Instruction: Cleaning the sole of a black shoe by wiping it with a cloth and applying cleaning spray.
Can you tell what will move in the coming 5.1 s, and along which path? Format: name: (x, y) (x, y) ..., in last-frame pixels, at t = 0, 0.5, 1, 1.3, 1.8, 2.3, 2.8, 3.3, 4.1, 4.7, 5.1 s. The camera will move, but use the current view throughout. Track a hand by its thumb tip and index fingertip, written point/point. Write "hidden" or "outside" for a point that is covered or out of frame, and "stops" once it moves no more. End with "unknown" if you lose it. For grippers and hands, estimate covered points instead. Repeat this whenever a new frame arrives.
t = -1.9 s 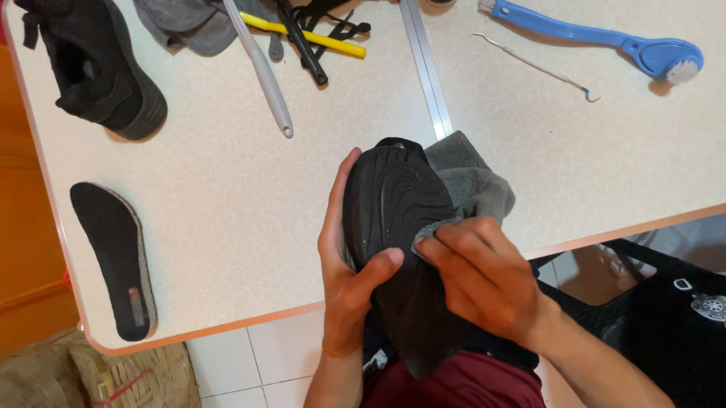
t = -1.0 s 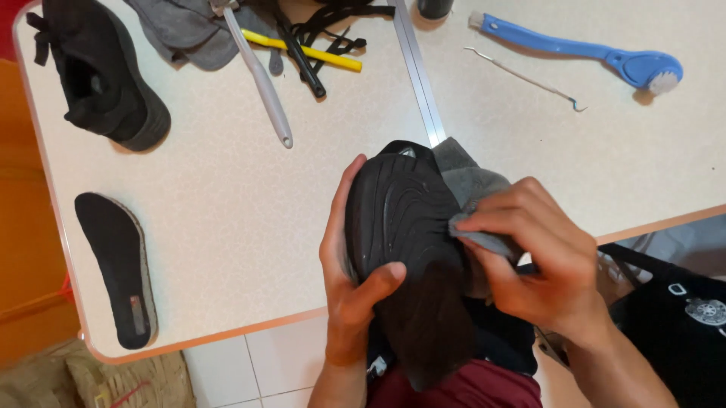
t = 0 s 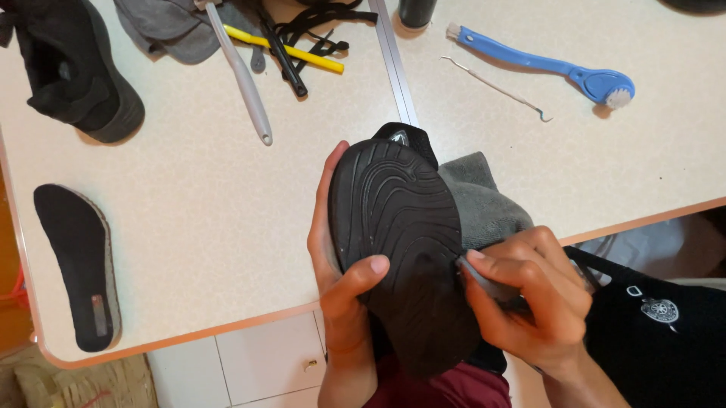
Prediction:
grey cleaning cloth: (482, 213) (483, 206) (487, 213) (484, 211) (481, 207) (476, 206) (476, 205) (472, 195) (473, 198) (471, 200) (478, 205)
left hand: (382, 257)/(341, 145) (397, 261)/(348, 150) (394, 258)/(350, 146) (399, 255)/(352, 151) (401, 255)/(353, 152) (394, 250)/(344, 147) (396, 253)/(350, 149) (394, 253)/(352, 148) (395, 256)/(362, 152) (396, 249)/(360, 153) (392, 254)/(368, 154)
right hand: (466, 256)/(477, 264) (448, 251)/(457, 259) (464, 273)/(477, 274) (457, 256)/(471, 268) (456, 260)/(477, 278) (457, 251)/(463, 255) (458, 248)/(473, 267) (443, 242)/(454, 255) (434, 248)/(436, 243) (435, 248)/(426, 244) (434, 276)/(423, 265)

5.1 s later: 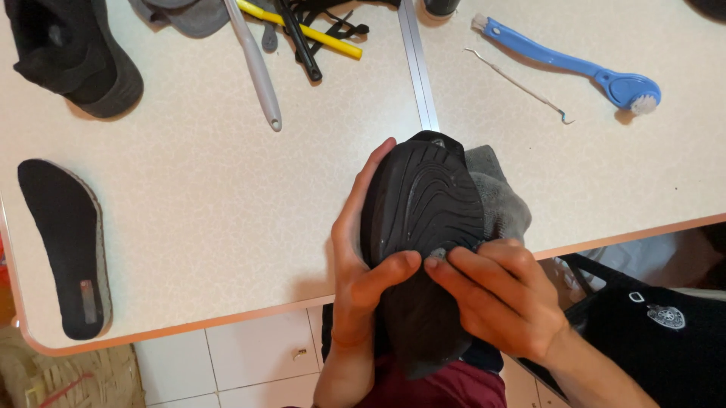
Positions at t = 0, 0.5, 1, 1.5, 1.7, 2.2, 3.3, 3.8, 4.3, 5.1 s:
black sneaker: (423, 249) (426, 246) (424, 249) (427, 249) (425, 247) (421, 248) (417, 251) (401, 253) (399, 241) (406, 245)
grey cleaning cloth: (499, 202) (498, 191) (495, 195) (492, 194) (491, 194) (495, 195) (498, 188) (492, 194) (501, 194) (490, 180)
left hand: (416, 248)/(391, 142) (427, 240)/(384, 140) (420, 248)/(387, 142) (424, 247)/(387, 142) (423, 253)/(382, 147) (417, 253)/(375, 142) (402, 252)/(380, 141) (378, 246)/(350, 139) (377, 240)/(346, 134) (388, 232)/(356, 136)
right hand: (449, 272)/(438, 261) (467, 233)/(459, 229) (457, 267)/(442, 252) (452, 248)/(456, 241) (466, 242)/(476, 251) (462, 255)/(471, 253) (504, 205)/(508, 205) (554, 138)/(516, 141) (501, 271)/(504, 231) (499, 216)/(513, 216)

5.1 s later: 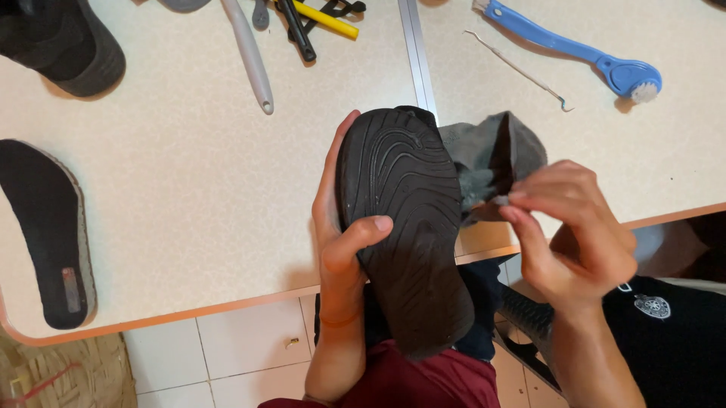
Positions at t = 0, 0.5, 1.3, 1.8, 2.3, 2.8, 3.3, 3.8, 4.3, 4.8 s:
black sneaker: (405, 230) (393, 223) (390, 222) stops
grey cleaning cloth: (493, 164) (483, 185) (481, 193) (480, 192) (480, 192) (480, 193) (479, 193) (474, 193) (475, 194) (471, 199)
left hand: (387, 216)/(354, 116) (375, 211)/(337, 117) (370, 210)/(335, 115) (370, 206)/(336, 120) (368, 208)/(332, 118) (367, 209)/(334, 121) (359, 213)/(326, 122) (359, 208)/(322, 123) stops
right hand: (502, 201)/(516, 202) (441, 268)/(435, 247) (464, 286)/(451, 268) (456, 281)/(445, 264) (462, 267)/(453, 265) (452, 275)/(444, 271) (488, 252)/(482, 250) (464, 270)/(457, 271) (470, 257)/(461, 262) (453, 285)/(443, 284)

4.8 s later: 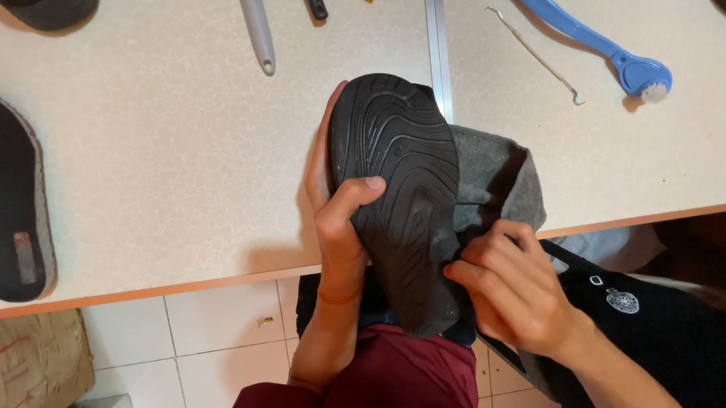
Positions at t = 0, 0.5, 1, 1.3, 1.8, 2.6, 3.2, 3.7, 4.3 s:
black sneaker: (400, 204) (404, 199) (399, 201) (391, 199) (423, 194) (425, 125) (399, 122) (406, 128) (390, 121)
grey cleaning cloth: (497, 184) (501, 180) (502, 184) (489, 184) (517, 197) (517, 197) (507, 184) stops
left hand: (373, 181)/(343, 87) (377, 186)/(343, 84) (370, 188)/(336, 87) (348, 175)/(308, 87) (338, 179)/(329, 96) (407, 211)/(404, 130) (375, 208)/(361, 140) (375, 208)/(365, 143) (374, 202)/(349, 123)
right hand: (466, 273)/(453, 272) (485, 257)/(473, 258) (506, 240)/(510, 232) (472, 304)/(455, 250) (501, 339)/(477, 237) (407, 299)/(495, 190) (561, 203)/(569, 189) (482, 241)/(478, 219) (471, 244)/(475, 236)

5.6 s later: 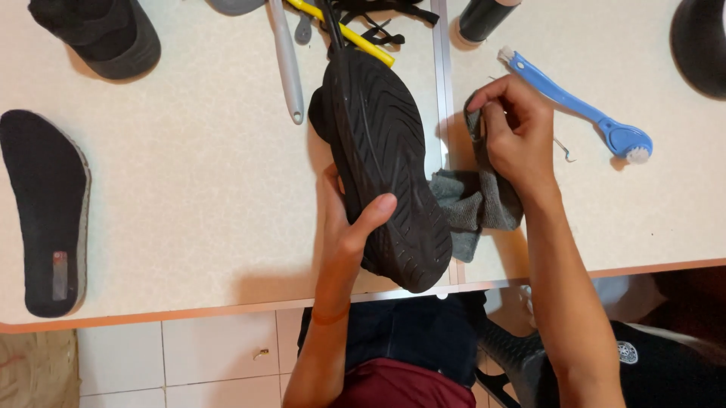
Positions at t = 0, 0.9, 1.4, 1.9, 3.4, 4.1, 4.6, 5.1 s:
black sneaker: (382, 170) (403, 202) (403, 202) (403, 202) (403, 202) (403, 202) (407, 175) (353, 186)
grey cleaning cloth: (479, 195) (491, 185) (480, 168) (489, 169) (488, 186) (481, 181) (481, 195) (464, 207)
black spray bottle with white pump top: (485, 16) (485, 16) (485, 16) (652, 107) outside (523, 37) stops
left hand: (388, 198)/(359, 158) (493, 111)/(487, 118) (494, 70)/(481, 70) (521, 63)/(508, 88) (511, 90)/(517, 111) (518, 81)/(517, 101) (467, 183)/(381, 73) (365, 195)/(312, 146)
right hand: (492, 104)/(473, 109) (512, 96)/(541, 67) outside (633, 122)/(676, 6) outside (507, 150)/(536, 157) (515, 169)/(532, 158) (487, 213)/(496, 208)

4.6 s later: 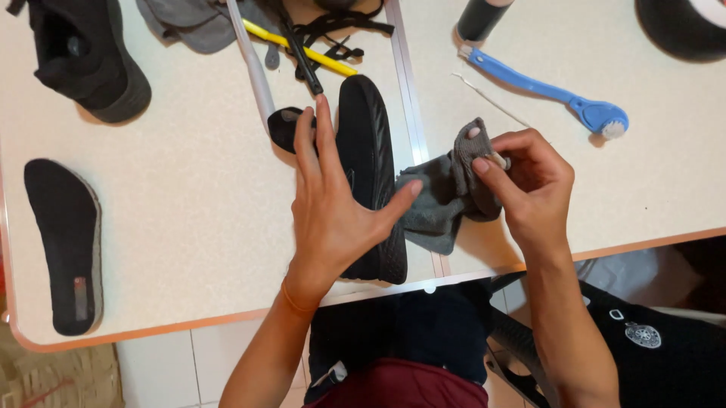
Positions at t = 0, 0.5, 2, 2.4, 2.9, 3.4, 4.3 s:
black sneaker: (363, 179) (328, 196) (352, 205) (355, 207) (361, 205) (371, 207) (370, 211)
grey cleaning cloth: (451, 190) (435, 204) (426, 202) (428, 205) (442, 206) (454, 210) (445, 215)
left hand: (417, 180)/(319, 91) (331, 202)/(284, 163) (330, 225)/(303, 169) (337, 234)/(301, 173) (350, 244)/(305, 173) (358, 252)/(313, 172) (362, 247)/(311, 182)
right hand: (475, 161)/(489, 149) (453, 207)/(461, 201) (413, 246)/(398, 244) (413, 253)/(398, 255) (441, 241)/(423, 244) (446, 259)/(430, 252) (427, 283)/(422, 268)

